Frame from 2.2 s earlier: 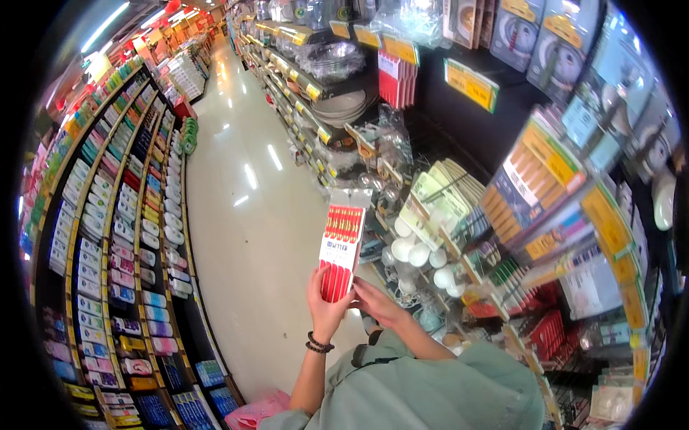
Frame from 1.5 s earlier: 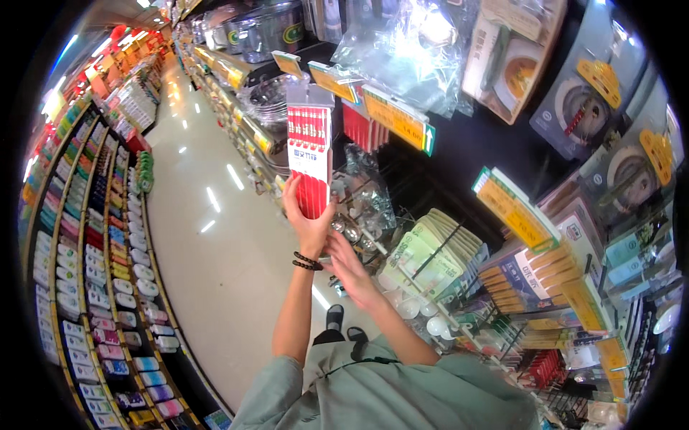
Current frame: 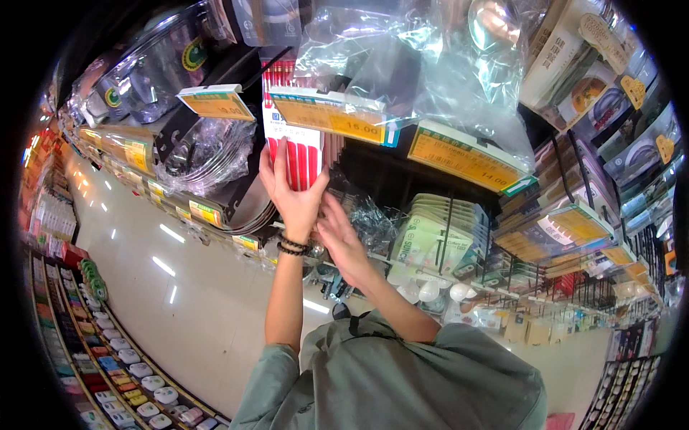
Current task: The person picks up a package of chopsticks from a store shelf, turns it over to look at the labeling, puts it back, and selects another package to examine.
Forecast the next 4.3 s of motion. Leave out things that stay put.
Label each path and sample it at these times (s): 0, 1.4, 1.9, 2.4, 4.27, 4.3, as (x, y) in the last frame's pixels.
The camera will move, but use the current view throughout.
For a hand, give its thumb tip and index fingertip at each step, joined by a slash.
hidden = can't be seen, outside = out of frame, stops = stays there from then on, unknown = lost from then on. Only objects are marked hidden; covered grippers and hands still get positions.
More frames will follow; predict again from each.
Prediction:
left hand: (325, 170)/(283, 139) (486, 387)/(487, 387) (512, 406)/(514, 406) (556, 378)/(557, 378) (607, 379)/(606, 380) (607, 379)/(606, 381)
right hand: (318, 225)/(322, 195) outside (566, 410)/(562, 410) (561, 398)/(558, 397) (613, 380)/(612, 379) (614, 380)/(612, 379)

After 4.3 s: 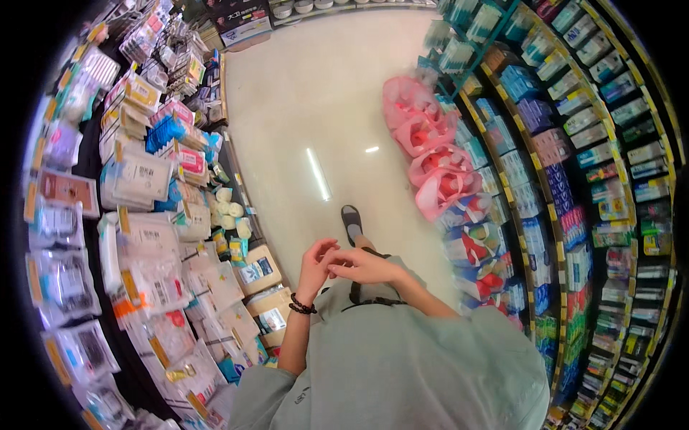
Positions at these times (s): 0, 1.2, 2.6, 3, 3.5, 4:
left hand: (330, 249)/(333, 240) (237, 44)/(238, 42) outside outside outside outside
right hand: (333, 267)/(329, 269) (240, 40)/(240, 45) outside outside outside outside

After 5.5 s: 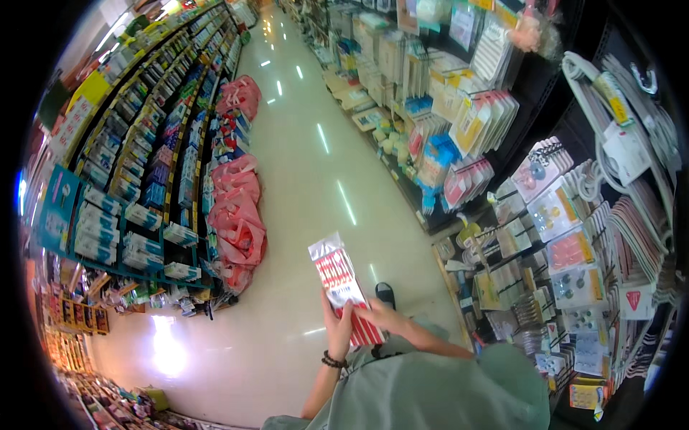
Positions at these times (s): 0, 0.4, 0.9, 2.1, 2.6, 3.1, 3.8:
red chopstick pack with white label: (343, 292) (308, 220) (287, 172) (270, 72) (275, 59) (274, 45) (268, 32)
left hand: (349, 302)/(330, 286) (310, 230)/(309, 221) (268, 177)/(290, 165) (260, 75)/(271, 73) (267, 60)/(277, 58) (268, 48)/(276, 45) (263, 33)/(268, 33)
right hand: (352, 311)/(344, 301) (318, 255)/(314, 219) (300, 173)/(292, 160) (278, 70)/(274, 67) (283, 57)/(280, 57) (279, 44)/(277, 41) (274, 32)/(271, 31)

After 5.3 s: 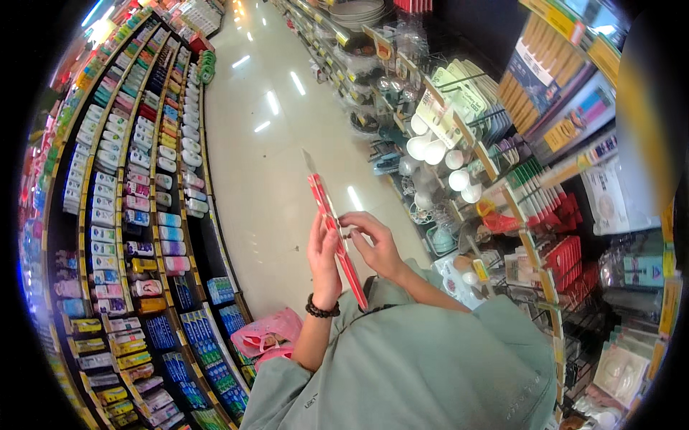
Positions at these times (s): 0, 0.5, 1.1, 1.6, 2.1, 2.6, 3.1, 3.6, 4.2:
red chopstick pack with white label: (334, 232) (342, 59) outside outside outside outside outside hidden hidden
left hand: (332, 230)/(322, 210) (364, 112)/(339, 85) (382, 13)/outside outside outside outside (413, 131)/(424, 124) (426, 338)/(432, 349) outside
right hand: (352, 233)/(343, 221) (360, 156)/(366, 131) (370, 61)/(384, 48) (368, 47)/(386, 35) (366, 47)/(382, 36) (374, 59)/(390, 47) (422, 146)/(433, 138) (398, 315)/(417, 320) outside

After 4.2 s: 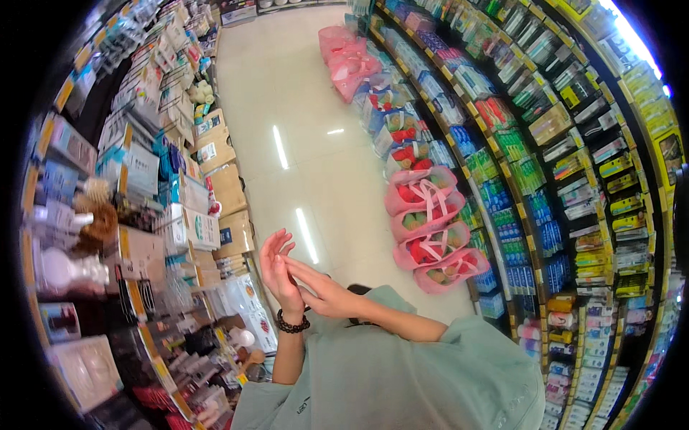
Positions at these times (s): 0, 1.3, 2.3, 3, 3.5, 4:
left hand: (276, 256)/(274, 233) (262, 30)/(267, 27) (231, 4)/(232, 3) outside outside outside
right hand: (299, 292)/(282, 263) (291, 46)/(284, 37) (247, 8)/(243, 4) (237, 4)/(231, 0) outside outside

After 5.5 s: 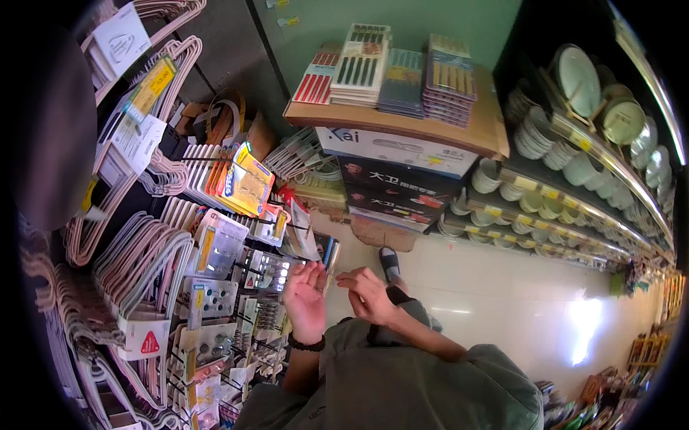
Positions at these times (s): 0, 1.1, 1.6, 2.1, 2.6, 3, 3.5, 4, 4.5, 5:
red chopstick pack with white label: (319, 76) (313, 87) (281, 145) (349, 324) (420, 414) outside outside outside outside outside
left hand: (300, 273)/(302, 266) (306, 121)/(284, 101) (290, 209)/(276, 189) (350, 344)/(341, 348) (392, 390)/(385, 392) outside outside outside outside outside
right hand: (351, 294)/(336, 285) (325, 168)/(320, 165) (295, 180)/(277, 181) (353, 329)/(341, 337) (390, 406)/(391, 415) outside outside outside outside outside

